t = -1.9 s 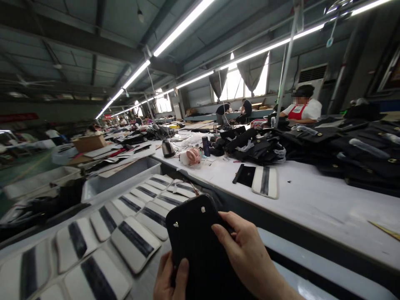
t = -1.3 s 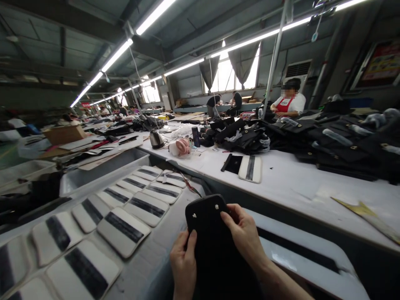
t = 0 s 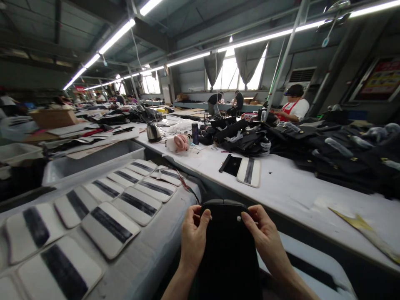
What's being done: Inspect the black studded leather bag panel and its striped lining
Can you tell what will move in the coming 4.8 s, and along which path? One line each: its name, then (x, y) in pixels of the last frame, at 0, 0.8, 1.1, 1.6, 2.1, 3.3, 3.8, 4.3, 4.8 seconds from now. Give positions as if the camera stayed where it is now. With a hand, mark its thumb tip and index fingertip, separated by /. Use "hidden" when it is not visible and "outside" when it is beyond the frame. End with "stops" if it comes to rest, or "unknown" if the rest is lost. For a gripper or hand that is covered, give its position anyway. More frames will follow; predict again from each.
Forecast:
black studded leather bag panel with striped lining: (227, 252) (232, 246) (233, 246) (232, 250) (227, 264) (192, 257) (195, 251) (195, 253) (210, 252)
left hand: (207, 211)/(205, 210) (209, 211)/(208, 216) (208, 212)/(208, 217) (210, 213)/(210, 217) (205, 212)/(204, 215) (184, 242)/(171, 215) unknown
right hand: (243, 213)/(246, 219) (250, 216)/(255, 226) (248, 216)/(260, 229) (246, 215)/(250, 231) (237, 236)/(241, 233) (210, 254)/(209, 262) (233, 275)/(235, 241) (218, 235)/(216, 222) (230, 225)/(228, 222)

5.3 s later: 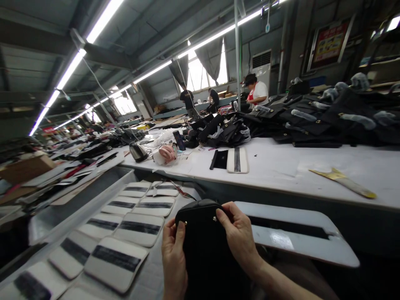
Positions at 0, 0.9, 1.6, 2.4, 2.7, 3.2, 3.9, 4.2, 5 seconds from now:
black studded leather bag panel with striped lining: (206, 250) (206, 247) (207, 249) (203, 250) (197, 256) (201, 265) (204, 263) (206, 255) (206, 254)
left hand: (182, 223)/(181, 221) (183, 217)/(183, 221) (184, 219)/(183, 221) (185, 210)/(190, 215) (194, 213)/(193, 213) (198, 224)/(205, 210) (190, 212)/(200, 210) (174, 203)/(198, 208) (193, 220)/(194, 210)
right hand: (217, 209)/(219, 218) (217, 209)/(219, 212) (216, 212)/(218, 202) (206, 217)/(207, 216) (203, 221)/(202, 227) (200, 224)/(199, 228) (211, 230)/(208, 229) (212, 220)/(220, 228) (211, 216)/(220, 222)

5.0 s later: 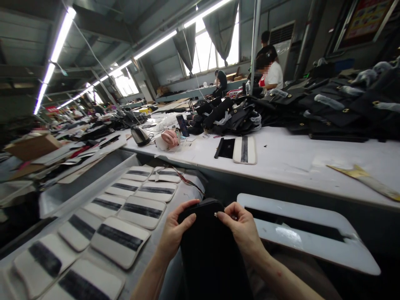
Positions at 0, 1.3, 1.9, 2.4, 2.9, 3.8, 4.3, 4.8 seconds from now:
black studded leather bag panel with striped lining: (211, 252) (200, 250) (200, 261) (205, 261) (205, 268) (202, 268) (209, 266) (209, 262)
left hand: (197, 214)/(198, 202) (170, 219)/(179, 224) (174, 218)/(179, 223) (180, 218)/(181, 222) (186, 240)/(186, 237) (180, 257)/(181, 249) (187, 244)/(190, 255) (186, 244)/(186, 233)
right hand: (218, 210)/(227, 217) (213, 209)/(221, 211) (208, 221)/(216, 211) (207, 217)/(212, 218) (210, 227)/(213, 219) (209, 228)/(216, 235) (212, 224)/(220, 228) (215, 225)/(220, 223)

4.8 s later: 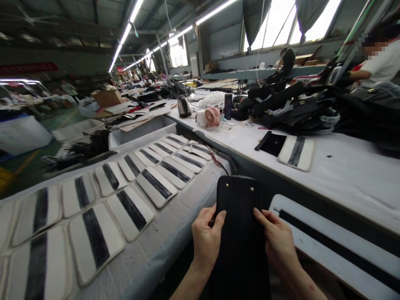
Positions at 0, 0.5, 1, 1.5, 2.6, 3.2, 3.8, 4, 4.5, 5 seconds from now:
black studded leather bag panel with striped lining: (241, 238) (239, 236) (239, 238) (243, 229) (281, 246) (274, 247) (258, 248) (259, 245) (262, 249) (262, 259)
left hand: (223, 212)/(223, 204) (222, 214)/(218, 211) (223, 217)/(217, 213) (231, 219)/(219, 209) (255, 208)/(246, 186) (250, 192)/(259, 198) (254, 208)/(254, 183) (256, 216)/(260, 187) (259, 223)/(266, 193) (251, 215)/(257, 188)
right hand: (254, 210)/(256, 211) (252, 212)/(250, 210) (253, 219)/(254, 213) (264, 219)/(263, 210) (297, 233)/(305, 195) (295, 219)/(291, 225) (268, 227)/(260, 217) (270, 232)/(258, 229) (282, 288)/(262, 277) outside

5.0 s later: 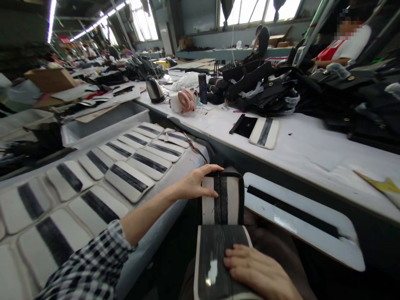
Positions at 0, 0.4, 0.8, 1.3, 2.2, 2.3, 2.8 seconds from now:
black studded leather bag panel with striped lining: (223, 233) (220, 227) (218, 222) (214, 223) (213, 222) (213, 220) (217, 209)
left hand: (217, 196)/(223, 170) (212, 184)/(217, 169) (197, 187)/(200, 176) (195, 206)/(196, 198) (197, 201)/(198, 197) (198, 201)/(198, 198) (200, 198)/(196, 191)
right hand: (244, 287)/(231, 268) (235, 208)/(236, 207) (235, 206)/(234, 203) (231, 205)/(237, 213) (230, 202)/(239, 202) (230, 200)/(238, 198) (238, 195)/(239, 203)

